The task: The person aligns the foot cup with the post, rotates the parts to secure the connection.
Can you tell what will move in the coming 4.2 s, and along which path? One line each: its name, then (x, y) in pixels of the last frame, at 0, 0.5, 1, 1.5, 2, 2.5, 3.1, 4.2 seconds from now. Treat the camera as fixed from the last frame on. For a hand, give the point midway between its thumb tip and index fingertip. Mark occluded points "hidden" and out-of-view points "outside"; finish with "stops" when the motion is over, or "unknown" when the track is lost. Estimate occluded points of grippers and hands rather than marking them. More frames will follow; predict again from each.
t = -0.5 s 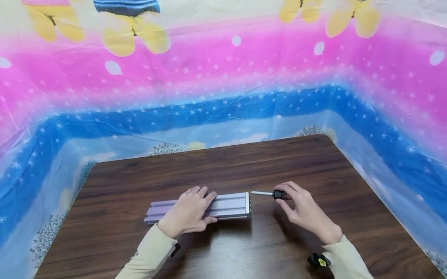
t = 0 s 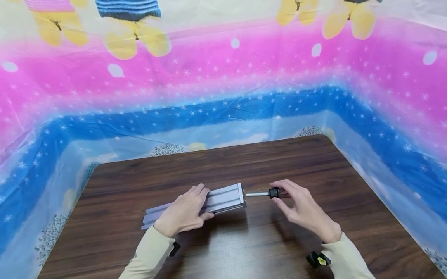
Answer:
right hand: (265, 189) (261, 189) (262, 184) (260, 181) (260, 182) (261, 184) (265, 186) (259, 187)

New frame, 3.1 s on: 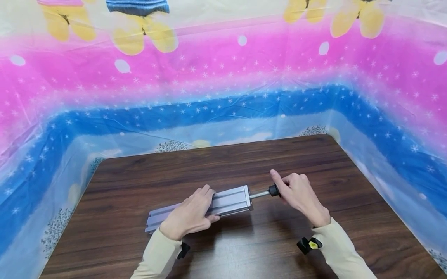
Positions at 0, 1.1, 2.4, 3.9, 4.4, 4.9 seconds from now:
silver aluminum profile post: (199, 209) (198, 209) (196, 212) (190, 214) stops
black foot cup with threaded stem: (267, 192) (266, 190) (265, 193) (259, 193) (257, 193) (257, 199)
left hand: (213, 202) (212, 203) (228, 200) (221, 200) (220, 201) (218, 205)
right hand: (270, 184) (265, 185) (265, 187) (260, 187) (257, 188) (258, 193)

